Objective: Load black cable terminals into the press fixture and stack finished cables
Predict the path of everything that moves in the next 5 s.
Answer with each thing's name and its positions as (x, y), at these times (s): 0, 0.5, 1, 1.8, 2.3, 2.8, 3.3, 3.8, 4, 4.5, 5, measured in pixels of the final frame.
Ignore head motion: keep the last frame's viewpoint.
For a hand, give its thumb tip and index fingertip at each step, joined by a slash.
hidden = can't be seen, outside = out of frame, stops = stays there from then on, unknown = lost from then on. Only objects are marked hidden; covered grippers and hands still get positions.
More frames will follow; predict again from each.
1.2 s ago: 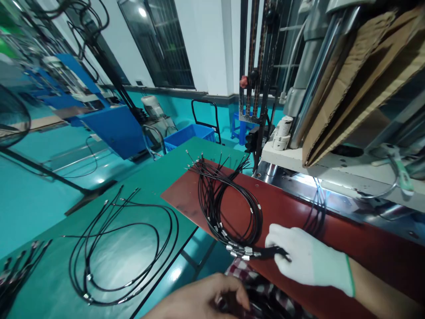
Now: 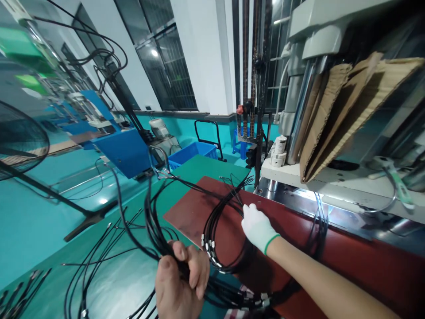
bundle of black cables with white labels: (222, 292) (273, 287) hidden outside outside outside outside outside outside outside outside
slotted metal fixture bar: hidden hidden hidden hidden (306, 224) (297, 240) (320, 243) (322, 247) stops
left hand: (172, 253)/(186, 257) (279, 284)/(283, 310) unknown
right hand: (248, 218)/(245, 210) (267, 183)/(224, 189) unknown

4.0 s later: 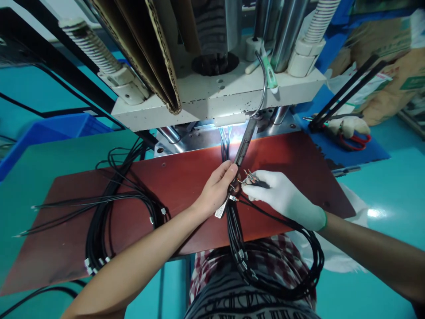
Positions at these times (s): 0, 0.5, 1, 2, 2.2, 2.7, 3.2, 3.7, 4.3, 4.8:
slotted metal fixture bar: (237, 166) (238, 167) (238, 167) (239, 168) (238, 169) (241, 169) (240, 170) (248, 170) (245, 171) (245, 172)
left hand: (239, 164)/(236, 178) (240, 165)/(236, 179) (237, 166)/(232, 180) (238, 169)/(233, 183) (237, 169)/(233, 183) (241, 171)/(235, 184) (240, 171)/(235, 184) (245, 176)/(235, 188) stops
right hand: (243, 187)/(250, 193) (241, 187)/(252, 198) (236, 191)/(243, 199) (238, 185)/(250, 192) (237, 184)/(248, 191) (246, 180)/(248, 188) (244, 181)/(249, 189) (250, 181)/(255, 191) (264, 180)/(267, 188) (251, 178)/(259, 187)

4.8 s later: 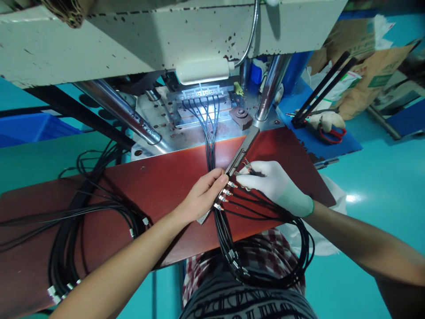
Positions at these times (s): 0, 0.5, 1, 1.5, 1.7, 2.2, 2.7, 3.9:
right hand: (237, 177)/(246, 185) (238, 177)/(247, 185) (237, 177)/(248, 186) (247, 172)/(246, 170) (250, 166)/(252, 176) (242, 170)/(250, 177) stops

